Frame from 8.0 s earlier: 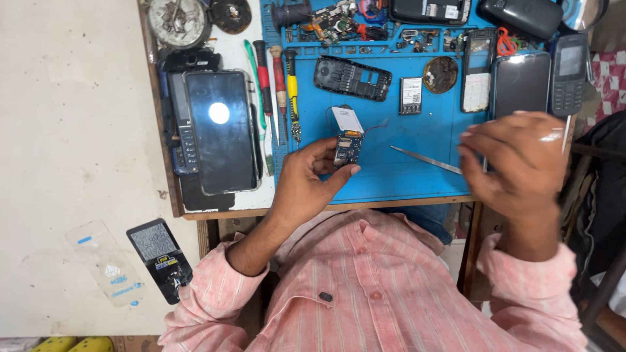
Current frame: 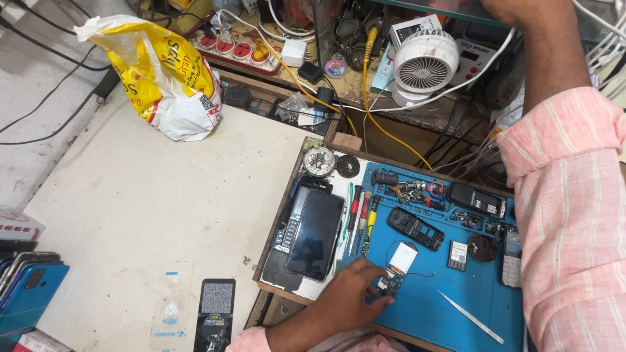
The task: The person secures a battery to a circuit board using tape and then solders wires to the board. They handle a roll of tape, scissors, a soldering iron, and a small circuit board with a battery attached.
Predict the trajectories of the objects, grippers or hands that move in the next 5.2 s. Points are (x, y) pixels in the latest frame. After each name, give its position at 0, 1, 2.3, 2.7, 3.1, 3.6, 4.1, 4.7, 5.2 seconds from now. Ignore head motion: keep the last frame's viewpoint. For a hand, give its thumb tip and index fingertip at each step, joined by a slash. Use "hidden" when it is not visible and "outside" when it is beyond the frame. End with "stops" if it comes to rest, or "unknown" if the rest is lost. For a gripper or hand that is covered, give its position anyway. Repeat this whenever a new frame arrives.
small circuit board with white panel: (396, 271) (404, 281) stops

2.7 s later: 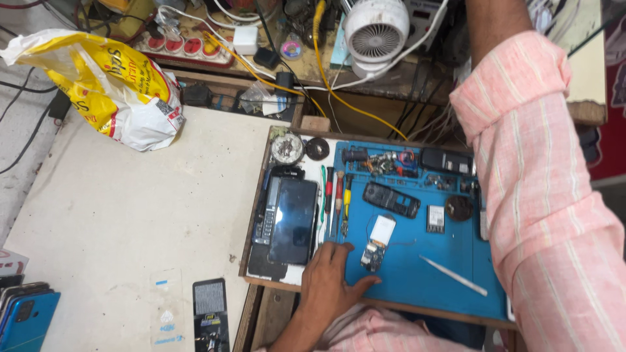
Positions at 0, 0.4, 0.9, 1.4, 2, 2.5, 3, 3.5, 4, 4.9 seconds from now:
left hand: (376, 279)/(350, 246) (384, 273)/(365, 236) (392, 277)/(387, 239) (384, 271)/(386, 245) (366, 267)/(371, 247) (285, 317)/(261, 284) (86, 322)/(56, 312) outside outside (395, 262)/(402, 250)

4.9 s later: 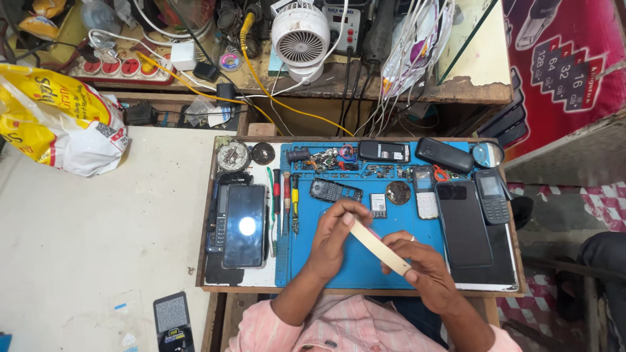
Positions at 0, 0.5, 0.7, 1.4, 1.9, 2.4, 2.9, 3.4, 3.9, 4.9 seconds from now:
roll of masking tape with red core: (379, 246) (374, 244) (374, 249) (380, 250) (399, 228) (388, 237) (398, 219) (392, 220) (387, 224) (392, 215)
left hand: (353, 221)/(363, 212) (361, 248)/(376, 211) (346, 232)/(383, 214) (364, 256)/(384, 214) (408, 272)/(387, 193) (358, 222)/(396, 211) (411, 248)/(386, 188) (359, 200)/(392, 201) (347, 192)/(410, 210) (389, 221)/(378, 187)
right hand: (406, 272)/(385, 264) (406, 273)/(388, 256) (406, 274)/(390, 260) (413, 276)/(398, 265) (419, 262)/(414, 247) (421, 266)/(405, 250) (418, 258)/(405, 236) (423, 246)/(404, 231) (419, 247)/(405, 233) (400, 239)/(399, 225)

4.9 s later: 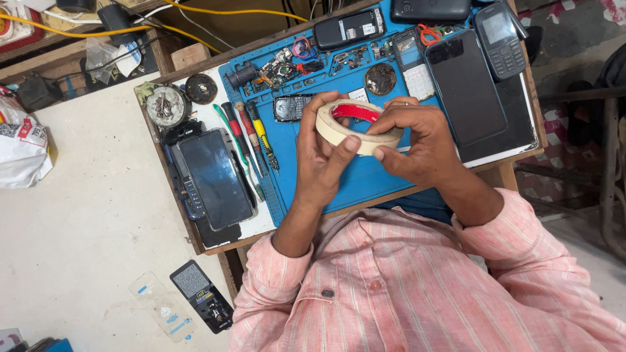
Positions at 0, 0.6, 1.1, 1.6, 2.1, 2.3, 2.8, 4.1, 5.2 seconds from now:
roll of masking tape with red core: (359, 126) (377, 104) (377, 108) (369, 111) (377, 108) (374, 110) (365, 114) (338, 124) (298, 117)
left hand: (355, 140)/(333, 93) (352, 146)/(350, 137) (344, 143)/(337, 138) (348, 149)/(338, 133) (346, 145)/(338, 140) (343, 145)/(337, 141) (338, 157)/(336, 148) (360, 157)/(347, 137) (314, 142)/(305, 121)
right hand: (376, 154)/(371, 135) (361, 154)/(365, 116) (353, 154)/(356, 117) (354, 157)/(355, 121) (353, 152)/(355, 123) (353, 154)/(352, 125) (355, 164)/(350, 135) (373, 131)/(383, 128) (348, 125)/(356, 126)

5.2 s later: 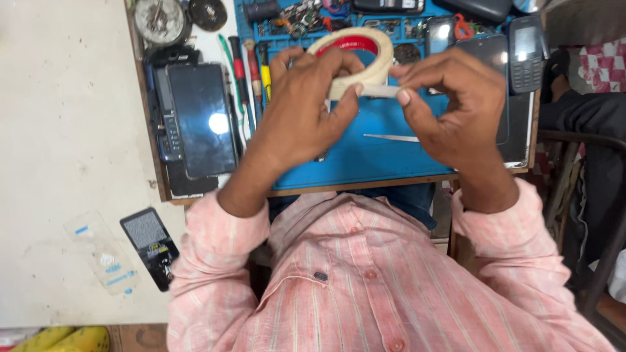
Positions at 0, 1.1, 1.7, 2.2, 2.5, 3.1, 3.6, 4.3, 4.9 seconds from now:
roll of masking tape with red core: (348, 62) (336, 78) (332, 85) (336, 74) (335, 73) (342, 60) (337, 51) (334, 60) (328, 54)
left hand: (356, 96)/(355, 68) (341, 107)/(347, 81) (332, 91)/(344, 74) (336, 88)/(341, 73) (341, 88)/(342, 71) (351, 92)/(352, 71) (350, 85)/(349, 65) (350, 85)/(345, 71) (350, 86)/(343, 69)
right hand: (400, 86)/(409, 90) (379, 88)/(382, 83) (379, 88)/(382, 83) (376, 90)/(382, 89) (381, 86)/(388, 86) (388, 64)/(395, 69) (392, 63)/(402, 69) (390, 67)/(400, 68) (396, 62)/(402, 65)

